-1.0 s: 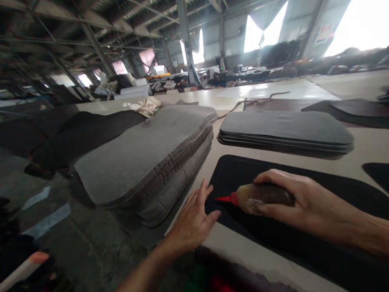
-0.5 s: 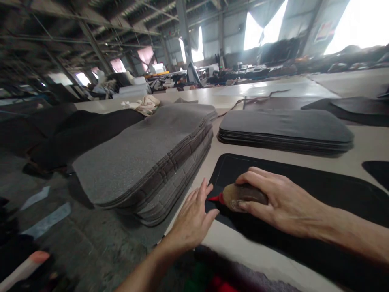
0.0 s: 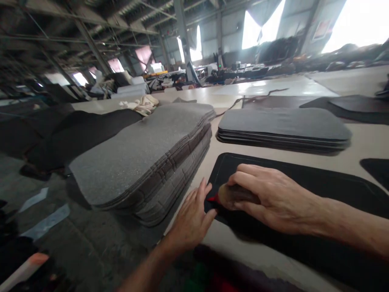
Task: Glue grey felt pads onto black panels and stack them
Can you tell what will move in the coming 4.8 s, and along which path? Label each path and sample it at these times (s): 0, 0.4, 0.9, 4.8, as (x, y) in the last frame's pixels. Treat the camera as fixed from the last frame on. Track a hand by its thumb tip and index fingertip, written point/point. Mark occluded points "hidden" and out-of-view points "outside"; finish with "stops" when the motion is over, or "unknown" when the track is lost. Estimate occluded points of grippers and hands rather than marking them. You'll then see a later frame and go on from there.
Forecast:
glue bottle with red nozzle: (235, 195) (231, 196) (256, 203) hidden
right hand: (239, 199)/(234, 195) (239, 198)/(237, 202) (266, 206)/(262, 211) unknown

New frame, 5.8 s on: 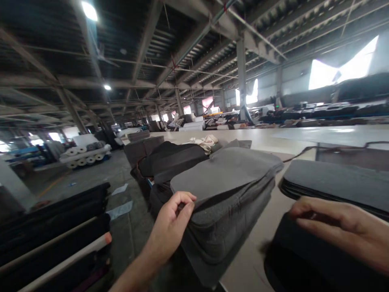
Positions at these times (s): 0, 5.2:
grey felt pad: (225, 170) outside

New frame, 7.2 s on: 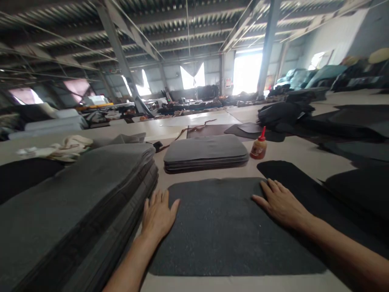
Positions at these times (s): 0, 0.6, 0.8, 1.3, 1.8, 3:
left hand: (176, 200)/(168, 191) (232, 203)/(231, 193) (233, 203)/(231, 192) (232, 202)/(231, 191) (233, 202)/(231, 192) (232, 204)/(211, 171)
right hand: (254, 196)/(256, 185) (224, 178)/(219, 177) (224, 181)/(219, 179) (220, 179)/(221, 182) (220, 177)/(221, 182) (228, 167)/(225, 166)

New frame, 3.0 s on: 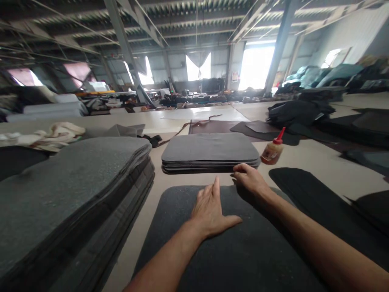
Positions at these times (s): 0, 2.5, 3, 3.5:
grey felt pad: (230, 242) (230, 242) (231, 124) (211, 121)
left hand: (240, 221)/(217, 177) outside (127, 163)/(142, 167) (172, 131)/(169, 125)

